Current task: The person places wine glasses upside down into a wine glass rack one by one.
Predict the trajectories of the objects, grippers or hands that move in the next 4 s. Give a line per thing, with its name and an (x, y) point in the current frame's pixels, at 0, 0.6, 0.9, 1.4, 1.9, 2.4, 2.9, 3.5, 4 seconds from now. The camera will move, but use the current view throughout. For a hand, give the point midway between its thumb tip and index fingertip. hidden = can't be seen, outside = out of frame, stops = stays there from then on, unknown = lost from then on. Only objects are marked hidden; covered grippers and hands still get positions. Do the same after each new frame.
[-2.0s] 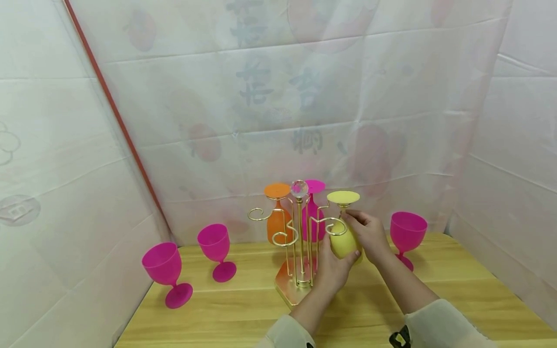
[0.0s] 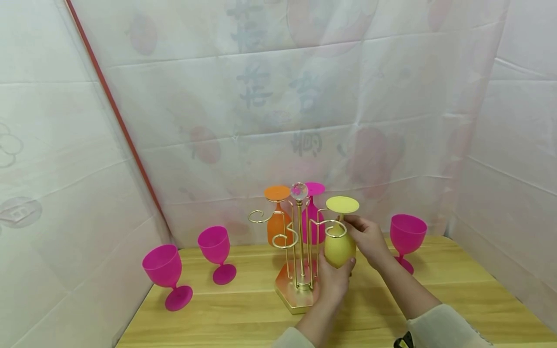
left hand: (347, 254) (350, 259) (349, 259) (350, 262) (350, 276) (311, 284) (295, 254) stops
right hand: (345, 222) (346, 222) (346, 222) (345, 222) (349, 221) (350, 223) (350, 223) (356, 224) (360, 226)

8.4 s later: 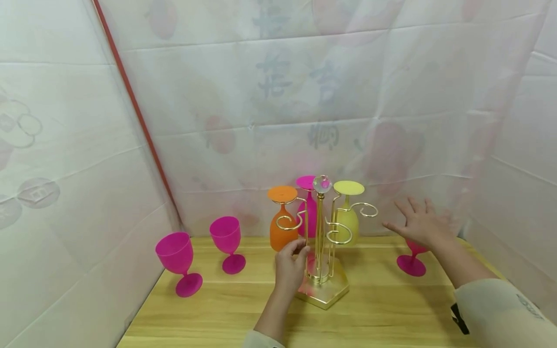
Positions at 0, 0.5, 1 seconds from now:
right hand: (397, 214) (404, 221) (411, 226)

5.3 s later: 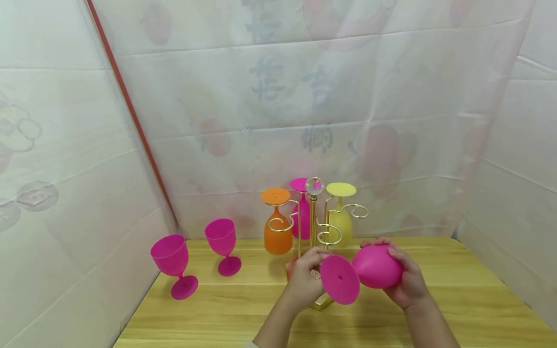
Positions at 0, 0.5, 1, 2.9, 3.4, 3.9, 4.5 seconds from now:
pink plastic wine glass: (369, 270) (363, 274) (358, 273) (344, 275) (347, 279) (348, 281) (350, 275)
left hand: (345, 275) (356, 279) (357, 277) (353, 262) (355, 263) (357, 266) (359, 266)
right hand: (389, 249) (380, 252) (375, 253) unknown

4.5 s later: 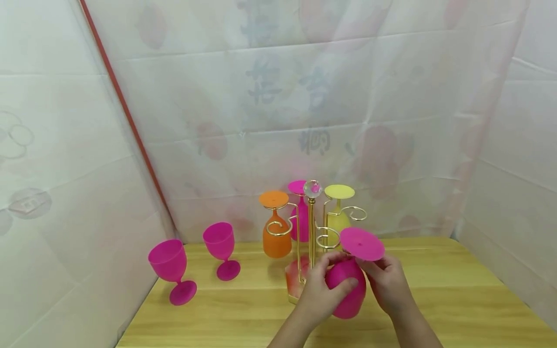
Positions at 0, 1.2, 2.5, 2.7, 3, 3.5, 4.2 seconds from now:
pink plastic wine glass: (349, 278) (351, 257) (348, 251) (348, 251) (349, 248) (353, 247) (356, 248)
right hand: (362, 254) (360, 239) (352, 231) (352, 231) (352, 229) (355, 228) (360, 228)

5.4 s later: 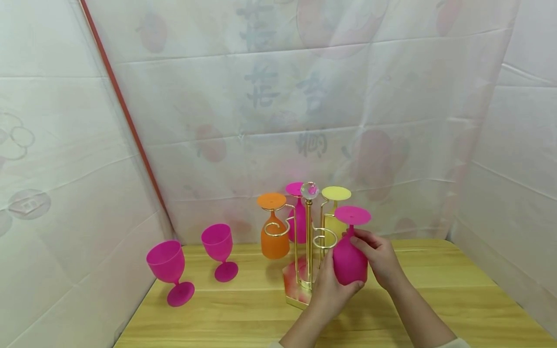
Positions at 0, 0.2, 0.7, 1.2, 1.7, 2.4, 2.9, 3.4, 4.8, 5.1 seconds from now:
left hand: (355, 266) (354, 266) (353, 266) (352, 266) (352, 267) (343, 270) (309, 261) (312, 270) (312, 276) (312, 276)
right hand: (357, 237) (356, 237) (354, 237) (354, 237) (354, 238) (358, 237) (358, 238) (360, 238) (326, 253) (316, 249)

